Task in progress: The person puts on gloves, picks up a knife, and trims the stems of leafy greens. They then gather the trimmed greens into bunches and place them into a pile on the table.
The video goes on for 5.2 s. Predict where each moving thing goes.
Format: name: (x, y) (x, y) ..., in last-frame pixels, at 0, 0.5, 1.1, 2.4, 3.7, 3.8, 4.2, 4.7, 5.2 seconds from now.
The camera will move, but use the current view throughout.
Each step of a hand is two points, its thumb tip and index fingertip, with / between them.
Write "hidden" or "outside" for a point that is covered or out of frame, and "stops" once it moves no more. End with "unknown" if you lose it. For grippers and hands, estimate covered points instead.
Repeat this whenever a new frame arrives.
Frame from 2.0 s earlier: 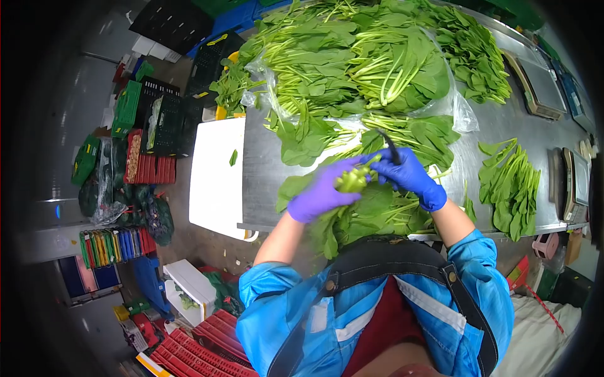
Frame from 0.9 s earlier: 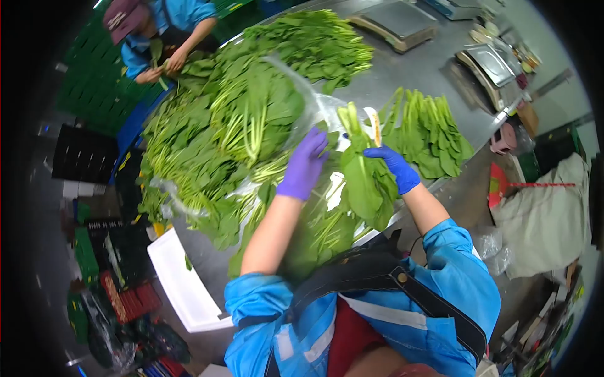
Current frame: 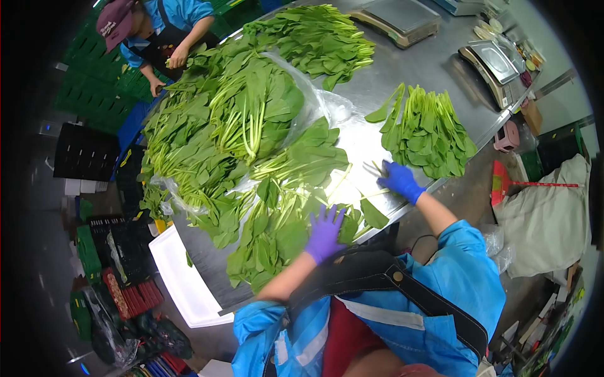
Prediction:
curved knife with wooden handle: (379, 171) (361, 196) (387, 178) (447, 180) (400, 206) (395, 209) (392, 194) (390, 180) (399, 171)
heap of loose leaf trimmings: (288, 231) (286, 232) (256, 244) (216, 255) stops
leafy green stalk: hidden hidden hidden hidden (377, 221) (368, 226) (345, 199) (353, 191) (378, 200)
left hand: (345, 245)/(342, 210) (357, 239)/(351, 202) (301, 273)/(297, 260) (354, 227)/(356, 215) (368, 219)/(375, 213) (365, 221)/(372, 210) (337, 211)/(336, 189) (316, 211)/(323, 195) (300, 200)/(306, 190)
right hand: (380, 179)/(385, 162) (352, 207)/(350, 206) (384, 180)/(384, 175) (442, 168)/(440, 171) (368, 236)/(366, 229) (386, 213)/(381, 215) (390, 176)/(378, 175) (386, 166)/(371, 160) (386, 165)/(376, 160)

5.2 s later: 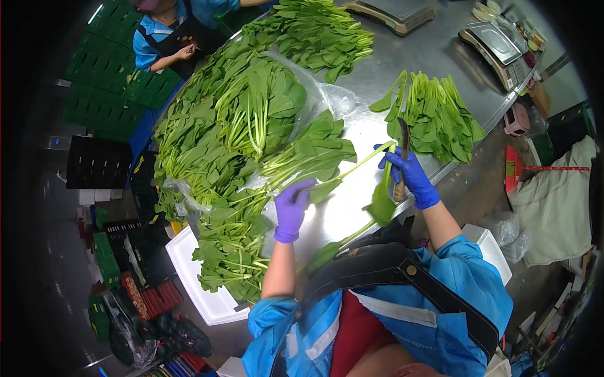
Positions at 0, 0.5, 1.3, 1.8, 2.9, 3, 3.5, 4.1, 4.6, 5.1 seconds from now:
curved knife with wooden handle: (403, 158) (452, 97) (338, 173) (321, 181) (297, 209) (302, 208) (304, 184) (306, 203) (315, 195) (315, 188)
leafy green stalk: (383, 188) (457, 156) hidden hidden hidden hidden hidden hidden hidden hidden
single long-stemmed leaf: (332, 184) (308, 236) (244, 260) stops
handful of untrimmed leafy greens: hidden hidden (306, 174) (306, 174) (310, 217) (299, 218) (271, 208) (265, 207) (265, 207) (269, 204)
bunch of trimmed leafy greens: hidden hidden hidden hidden hidden hidden hidden (284, 232) (281, 258) (277, 245)
left hand: (306, 193)/(311, 182) (286, 242)/(290, 232) (260, 207)/(260, 202) (270, 240)/(269, 239) (292, 210)/(295, 201) (283, 211)/(284, 201) (267, 233)/(257, 218) (287, 238)/(283, 225) (279, 238)/(284, 233) (269, 213)/(264, 210)
right hand: (388, 153)/(379, 149) (438, 110)/(431, 117) (332, 177)/(327, 175) (313, 187)/(313, 183) (303, 219)/(301, 212) (297, 220)/(296, 212) (297, 194)/(291, 182) (307, 206)/(298, 201) (299, 197)/(299, 206) (300, 195)/(299, 199)

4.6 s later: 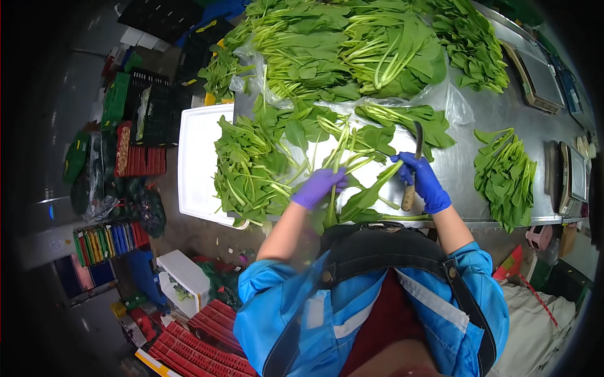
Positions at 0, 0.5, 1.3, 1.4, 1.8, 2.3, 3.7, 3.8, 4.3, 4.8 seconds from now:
curved knife with wooden handle: (415, 165) (417, 159) (401, 156) (396, 160) (404, 155) (412, 131) (396, 152) (403, 153) (400, 159) (392, 144)
bunch of trimmed leafy greens: (332, 196) (329, 179) (345, 180) (348, 181) (338, 182) (329, 172) (345, 185) (344, 185) (337, 185) (334, 182)
left hand: (348, 177)/(349, 174) (345, 146)/(339, 139) (363, 171)/(363, 159) (365, 173)/(366, 160) (356, 171)/(355, 151) (335, 139)/(341, 138) (372, 178)/(378, 172) (370, 180)/(372, 173) (354, 159)/(354, 156) (344, 150)/(347, 150)
right hand: (401, 155)/(392, 162) (401, 154)/(392, 155) (385, 163)/(380, 156) (376, 166)/(371, 159) (380, 160)/(383, 167) (407, 137)/(409, 121) (394, 155)/(386, 144) (390, 156)/(384, 150) (380, 160)/(376, 156) (371, 150)/(368, 153)

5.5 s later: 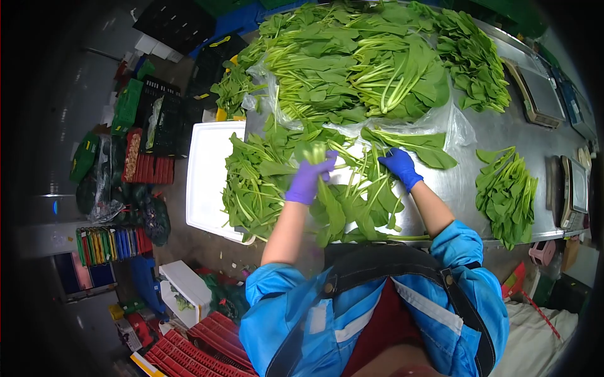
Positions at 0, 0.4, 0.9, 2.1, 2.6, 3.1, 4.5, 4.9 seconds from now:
curved knife with wooden handle: (387, 154) (402, 164) (402, 177) (412, 154) (383, 177) (424, 149) (412, 172) (395, 175)
bunch of trimmed leafy greens: (326, 193) (364, 193) (351, 187) (331, 183) (347, 188) (333, 196) (359, 197) (349, 196)
handful of untrimmed leafy greens: (415, 145) (415, 145) (415, 145) (415, 145) (415, 145) (409, 145) (363, 193) (363, 193)
left hand: (331, 161)/(332, 156) (383, 166)/(380, 164) (367, 177)/(365, 169) (300, 149)/(313, 143) (324, 152)/(334, 145) (325, 163)/(333, 158) (377, 194)/(372, 181) (364, 192)/(359, 181)
right hand: (381, 158)/(390, 157) (388, 170)/(392, 171) (399, 178)/(396, 173) (413, 157)/(410, 151) (371, 187)/(370, 172) (419, 156)/(418, 143) (392, 180)/(388, 169) (374, 185)/(373, 176)

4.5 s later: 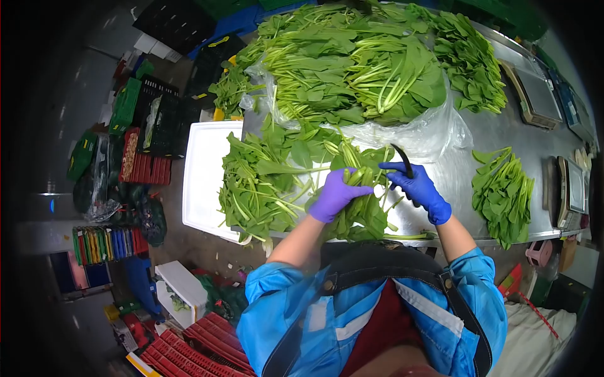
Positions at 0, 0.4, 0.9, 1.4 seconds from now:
curved knife with wooden handle: (409, 171) (392, 173) (367, 162) (372, 168)
bunch of trimmed leafy greens: (356, 195) (346, 194) (335, 191) (327, 194)
left hand: (374, 192)/(368, 179) (360, 190)/(356, 179) (341, 177)/(334, 160) (332, 171)/(333, 166)
right hand: (388, 178)/(384, 168) (371, 183)/(370, 174) (351, 166)/(357, 173) (357, 177)/(367, 179)

